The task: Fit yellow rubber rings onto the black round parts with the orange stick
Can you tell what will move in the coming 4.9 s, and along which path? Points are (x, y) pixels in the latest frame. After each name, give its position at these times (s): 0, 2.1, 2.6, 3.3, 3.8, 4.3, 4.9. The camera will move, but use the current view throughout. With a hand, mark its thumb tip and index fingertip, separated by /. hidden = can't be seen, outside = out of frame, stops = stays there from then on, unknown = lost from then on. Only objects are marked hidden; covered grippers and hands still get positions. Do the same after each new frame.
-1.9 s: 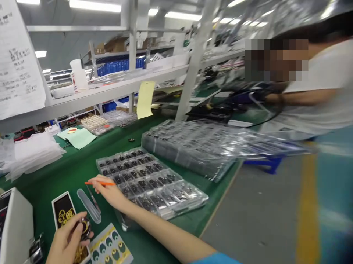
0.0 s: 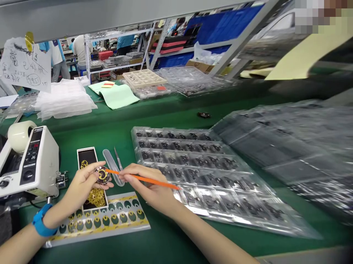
orange stick: (142, 179) outside (123, 169) (131, 170) (132, 172) (114, 177) (126, 176)
black round part: (103, 175) hidden hidden (97, 174) (94, 175) (100, 171) (98, 169)
yellow rubber ring: (103, 175) hidden hidden (97, 172) (94, 172) (99, 171) (98, 169)
right hand: (124, 175)/(118, 180) outside (117, 167)/(114, 174) (125, 165)/(115, 164) (126, 168)/(114, 166) (107, 170)/(103, 172) (109, 174)/(107, 180)

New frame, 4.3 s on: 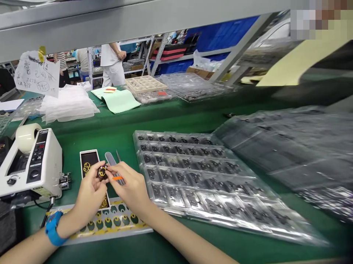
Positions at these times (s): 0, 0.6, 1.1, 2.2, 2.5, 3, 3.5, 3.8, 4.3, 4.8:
orange stick: (117, 178) (128, 178) (123, 180) (192, 132) (181, 129) (113, 180) (133, 170) (133, 172) (134, 169) (130, 173)
black round part: (103, 172) (101, 171) (106, 179) (89, 161) (92, 163) (98, 173) (102, 173) (106, 172) (110, 174) (109, 175)
left hand: (108, 182)/(106, 163) (105, 181)/(105, 164) (108, 186)/(111, 169) (91, 161)/(87, 151) (94, 161)/(91, 152) (115, 180)/(110, 180) (108, 176)/(108, 164) (110, 176)/(108, 160) (114, 179)/(111, 164) (115, 179)/(112, 168)
right hand: (110, 172)/(106, 173) (112, 175)/(110, 181) (112, 175)/(109, 180) (167, 137)/(167, 134) (170, 132)/(171, 128) (112, 177)/(100, 177) (112, 168)/(113, 177) (115, 169)/(113, 177) (114, 171)/(116, 178) (114, 172)/(114, 180)

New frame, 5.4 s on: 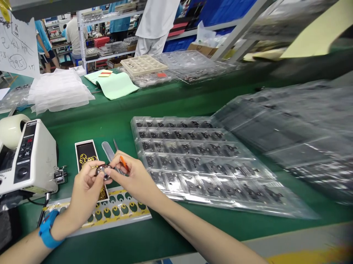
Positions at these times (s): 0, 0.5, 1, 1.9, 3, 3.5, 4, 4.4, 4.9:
orange stick: (124, 164) (131, 188) (130, 182) (128, 182) (129, 191) (125, 185) (121, 181) (120, 184) (118, 180)
black round part: (103, 172) (99, 170) (104, 172) (103, 174) (99, 178) (97, 173) (104, 172) (95, 183) (96, 178)
left hand: (109, 170)/(106, 166) (104, 170)/(98, 170) (106, 175)/(108, 164) (107, 178)/(109, 166) (108, 178)/(103, 176) (106, 173)/(103, 176) (99, 173)/(106, 167) (64, 203)/(65, 190) (13, 210)/(16, 221)
right hand: (106, 167)/(112, 174) (112, 178)/(106, 177) (112, 172)/(107, 173) (112, 172)/(107, 174) (110, 176)/(111, 184) (107, 174)/(114, 186) (103, 167)/(112, 182) (98, 182)/(106, 191) (99, 180)/(102, 185)

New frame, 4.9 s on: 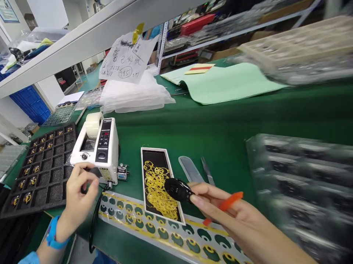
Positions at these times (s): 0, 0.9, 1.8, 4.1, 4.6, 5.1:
orange stick: (223, 208) (234, 197) (234, 196) (272, 131) (285, 178) (246, 201)
black round part: (178, 189) (185, 185) (190, 193) (208, 131) stops
black round part: hidden hidden hidden hidden (106, 135) (166, 164)
right hand: (187, 192)/(184, 201) (213, 187)/(207, 194) (213, 194)/(211, 204) (238, 130)/(230, 139) (324, 146)/(234, 165) (215, 189)/(203, 190)

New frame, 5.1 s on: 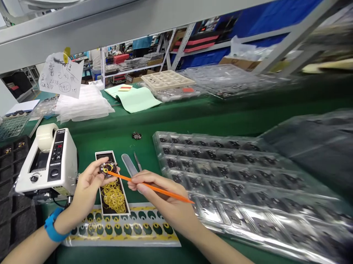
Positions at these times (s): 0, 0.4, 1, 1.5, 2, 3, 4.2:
orange stick: (150, 187) (148, 197) (161, 193) (156, 193) (152, 205) (136, 202) (136, 197)
black round part: (108, 169) (107, 168) (109, 172) (110, 172) (108, 171) (111, 175) (118, 184)
yellow rubber ring: (107, 169) (106, 168) (108, 172) (109, 172) (107, 171) (110, 176) (117, 185)
left hand: (105, 171)/(108, 159) (105, 171)/(107, 156) (105, 174)/(110, 160) (106, 175)/(109, 160) (105, 174)/(107, 158) (112, 173)/(112, 163) (124, 191)/(123, 174)
right hand: (136, 183)/(130, 187) (136, 196)/(125, 198) (145, 190)/(134, 189) (143, 190)/(134, 189) (143, 203)/(129, 204) (135, 201)/(120, 195) (125, 183)/(122, 185)

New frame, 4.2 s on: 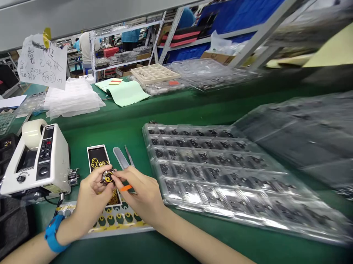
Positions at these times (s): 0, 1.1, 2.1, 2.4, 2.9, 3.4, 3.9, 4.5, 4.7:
orange stick: (126, 188) (118, 182) (119, 179) (130, 177) (139, 172) (139, 170) (136, 171) (131, 174) (130, 174)
black round part: (109, 177) (90, 159) (109, 174) (106, 174) (110, 171) (116, 177) (116, 177) (113, 174) (112, 173)
left hand: (115, 184)/(113, 167) (93, 160)/(87, 149) (121, 188)/(119, 185) (117, 184)/(115, 188) (113, 178)/(110, 160) (120, 186)/(120, 165) (121, 186)/(119, 166) (123, 179)/(117, 169) (123, 177)/(116, 168)
right hand: (115, 176)/(113, 178) (121, 184)/(115, 182) (125, 176)/(124, 181) (113, 176)/(113, 183) (120, 171)/(118, 178) (118, 174)/(122, 182) (118, 175)/(123, 182) (118, 172)/(119, 179) (118, 172)/(119, 179)

